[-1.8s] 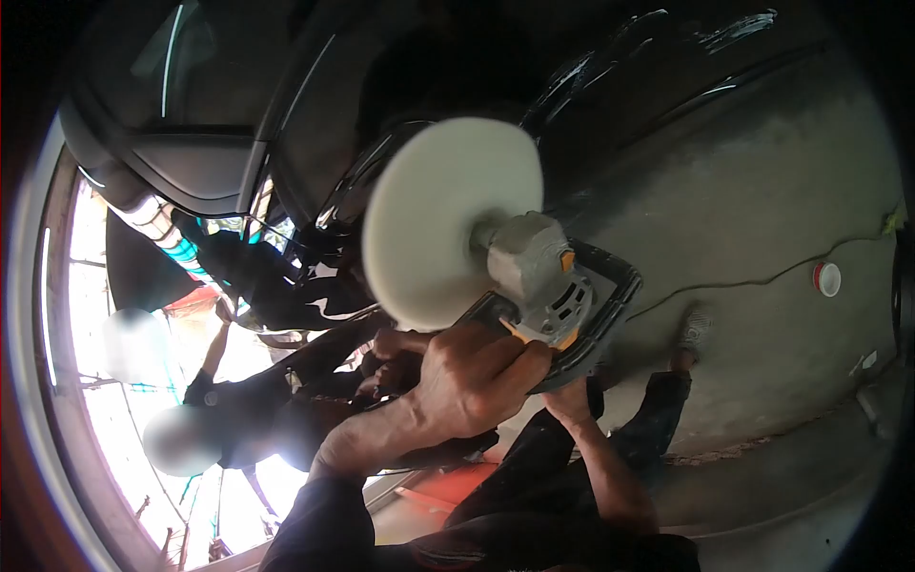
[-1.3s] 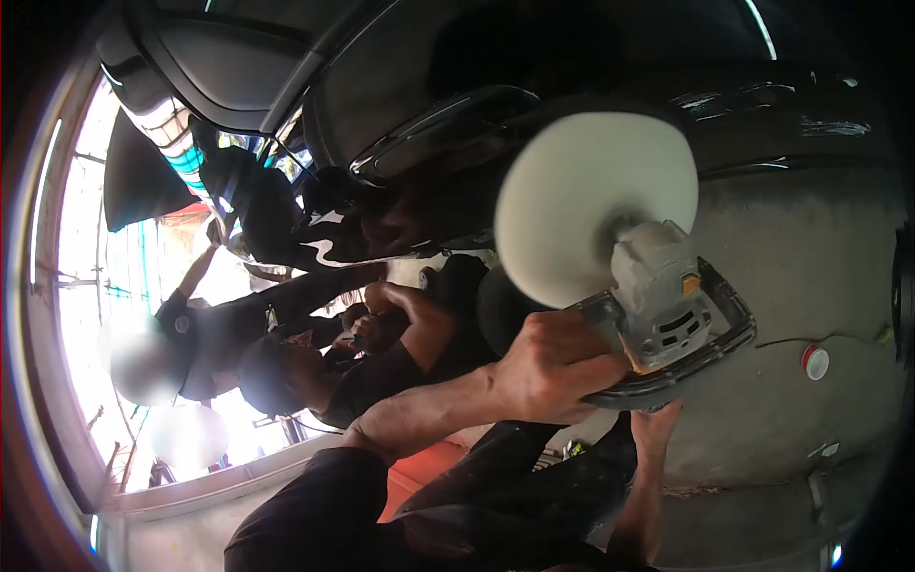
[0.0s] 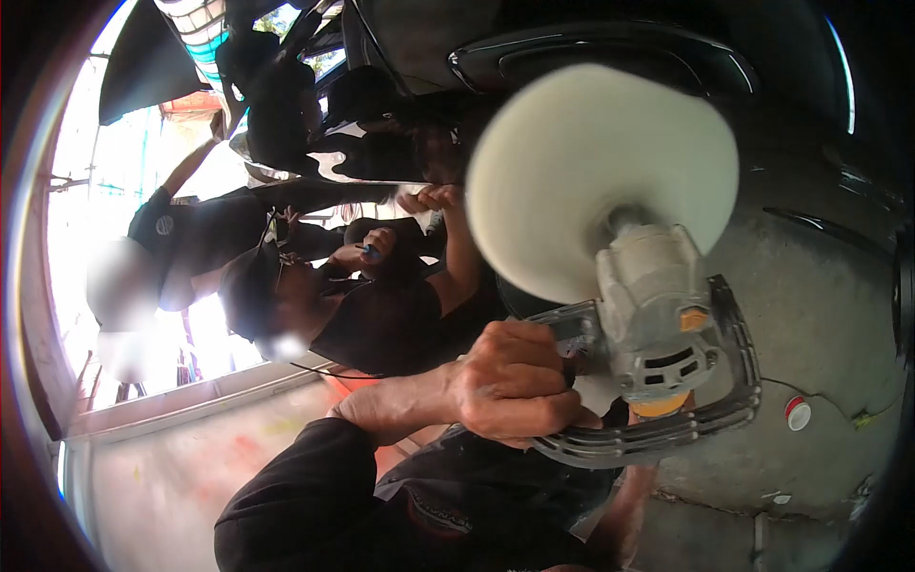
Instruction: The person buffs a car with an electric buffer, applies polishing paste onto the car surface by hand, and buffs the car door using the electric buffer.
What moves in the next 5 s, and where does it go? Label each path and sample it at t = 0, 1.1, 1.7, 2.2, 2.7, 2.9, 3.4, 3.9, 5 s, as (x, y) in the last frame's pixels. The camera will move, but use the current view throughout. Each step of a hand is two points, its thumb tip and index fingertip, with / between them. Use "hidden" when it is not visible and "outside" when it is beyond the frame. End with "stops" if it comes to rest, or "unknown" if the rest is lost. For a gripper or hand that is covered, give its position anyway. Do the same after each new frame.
orange and gray electric buffer with white pad: (652, 307) (618, 309) (627, 286) (591, 273) (536, 272) (498, 277) (465, 291) (618, 323) (612, 334)
left hand: (584, 424)/(574, 402) (528, 399)/(503, 365) (476, 384)/(464, 345) (419, 355)/(427, 329) (408, 345)/(398, 320) (384, 355)/(357, 328) (376, 389)/(342, 348) (507, 466)/(460, 424) (423, 496)/(417, 477)
right hand: (626, 387)/(664, 366) (629, 437)/(691, 420) (637, 459)/(706, 441) (608, 448)/(680, 429) (556, 424)/(610, 399) (534, 412)/(590, 381) (540, 418)/(606, 390) (590, 458)/(659, 440) (608, 517)/(695, 494)

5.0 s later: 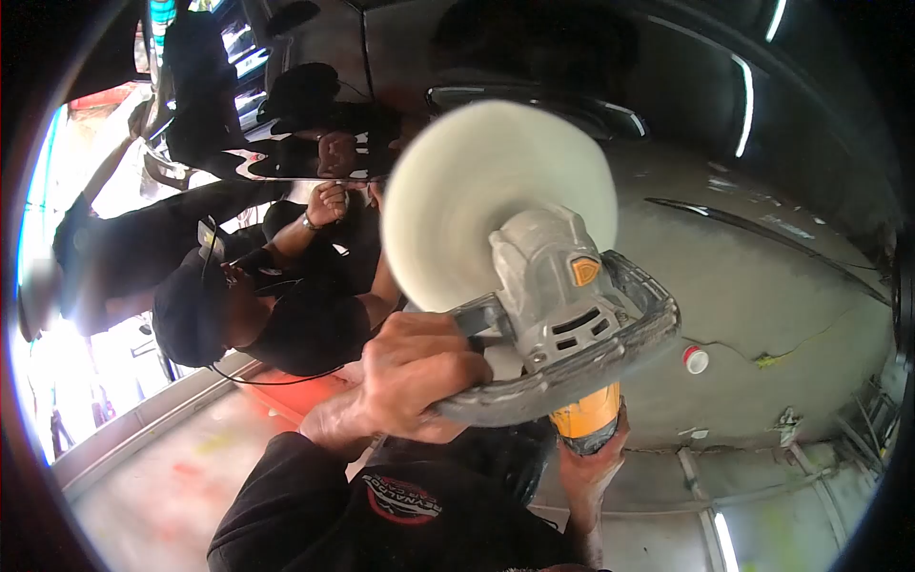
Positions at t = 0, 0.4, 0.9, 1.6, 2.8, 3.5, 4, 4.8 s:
orange and gray electric buffer with white pad: (550, 286) (656, 308) (647, 241) (573, 246) (555, 230) (519, 226) (478, 227) (327, 198)
left hand: (484, 389)/(483, 373) (634, 446)/(592, 434) (574, 499)/(472, 406) (267, 397)/(373, 316) (411, 474)/(354, 315) (201, 511)/(222, 341) (199, 518)/(203, 371) (182, 356)/(175, 305)
right hand: (562, 432)/(623, 397) (639, 501)/(710, 432) outside/(758, 450) outside/(761, 460) outside/(772, 434) outside/(769, 443) outside/(752, 434) (572, 557)/(674, 368)

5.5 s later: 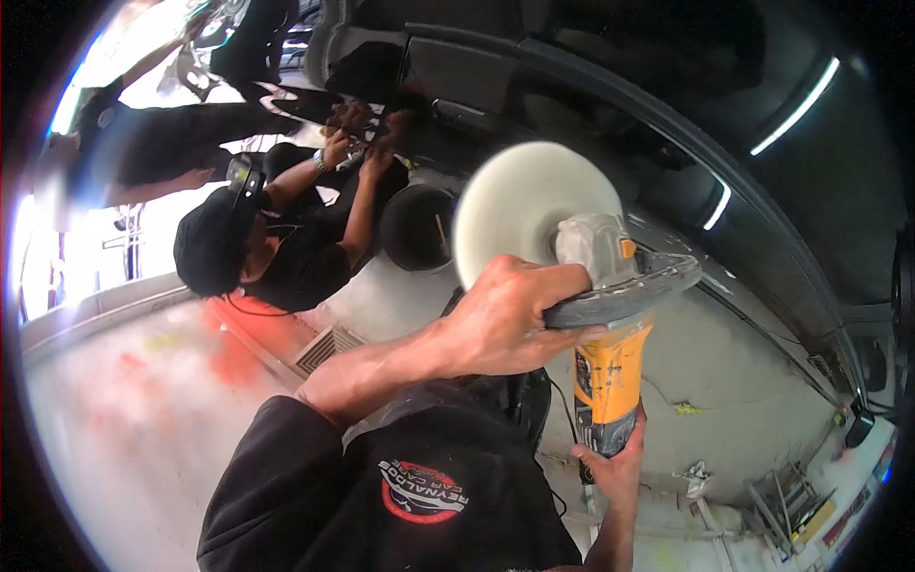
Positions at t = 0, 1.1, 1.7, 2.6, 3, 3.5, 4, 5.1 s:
orange and gray electric buffer with white pad: (595, 269) (502, 243) (525, 260) (643, 322) (637, 311) (514, 255) (680, 339) (442, 233)
left hand: (593, 332)/(569, 309) (457, 287)/(436, 265) (479, 297)/(458, 280) (626, 367)/(640, 359) (606, 361)/(633, 356) (497, 327)/(499, 324) (664, 388)/(684, 382) (384, 282)/(363, 277)
right hand: (569, 449)/(629, 395) (474, 395)/(541, 370) (489, 405)/(556, 381) (524, 396)/(576, 394) (508, 372)/(556, 370) (455, 375)/(514, 352) (552, 387)/(592, 389) (449, 380)/(509, 352)

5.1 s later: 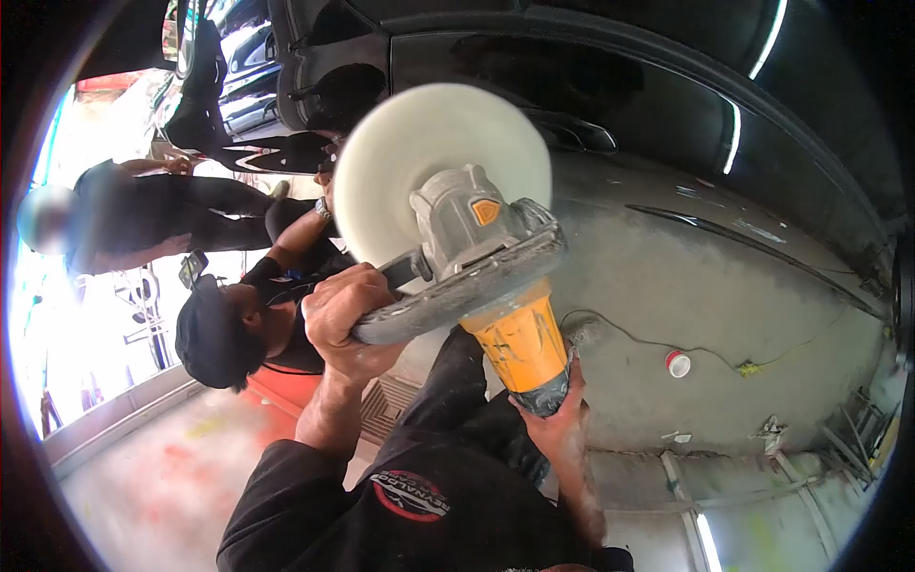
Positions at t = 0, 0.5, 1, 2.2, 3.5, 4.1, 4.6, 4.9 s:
orange and gray electric buffer with white pad: (469, 236) (613, 250) (486, 229) (452, 245) (525, 251) (523, 254) (515, 256) (523, 252)
left hand: (416, 306)/(388, 305) (546, 324)/(519, 308) (412, 296)/(382, 299) (418, 310)/(395, 311) (448, 326)/(428, 317) (453, 321)/(431, 315) (449, 332)/(427, 323) (447, 334)/(424, 326)
right hand: (515, 402)/(575, 354) (580, 428)/(654, 395) (528, 403)/(593, 359) (541, 344)/(570, 304) (556, 399)/(613, 364) stops

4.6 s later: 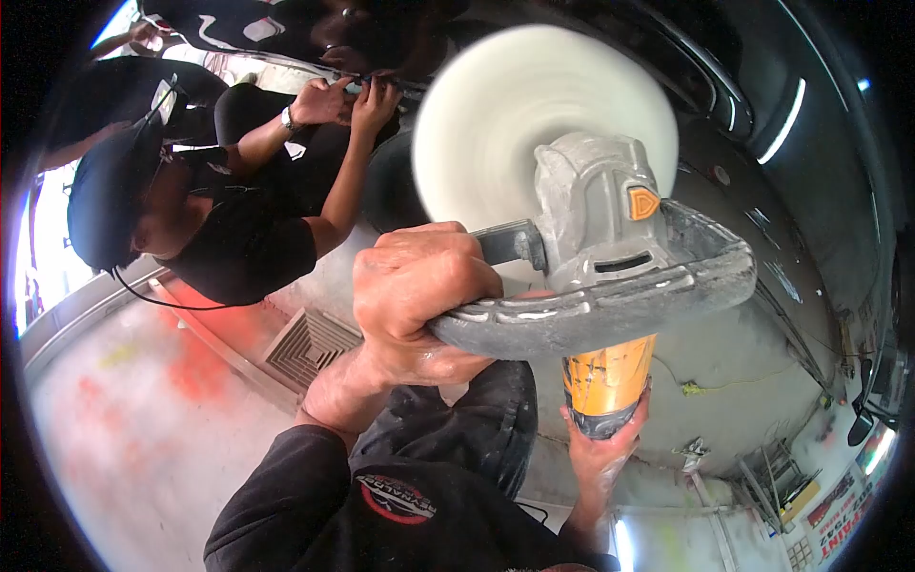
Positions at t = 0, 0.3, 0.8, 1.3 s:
orange and gray electric buffer with white pad: (598, 217) (618, 217) (621, 229) (564, 201)
left hand: (526, 324)/(480, 296) (531, 330)/(483, 303) (512, 351)/(492, 314) (457, 328)/(408, 296)
right hand: (560, 413)/(644, 383) (561, 410)/(644, 382) (563, 415)/(639, 394) (538, 390)/(616, 364)

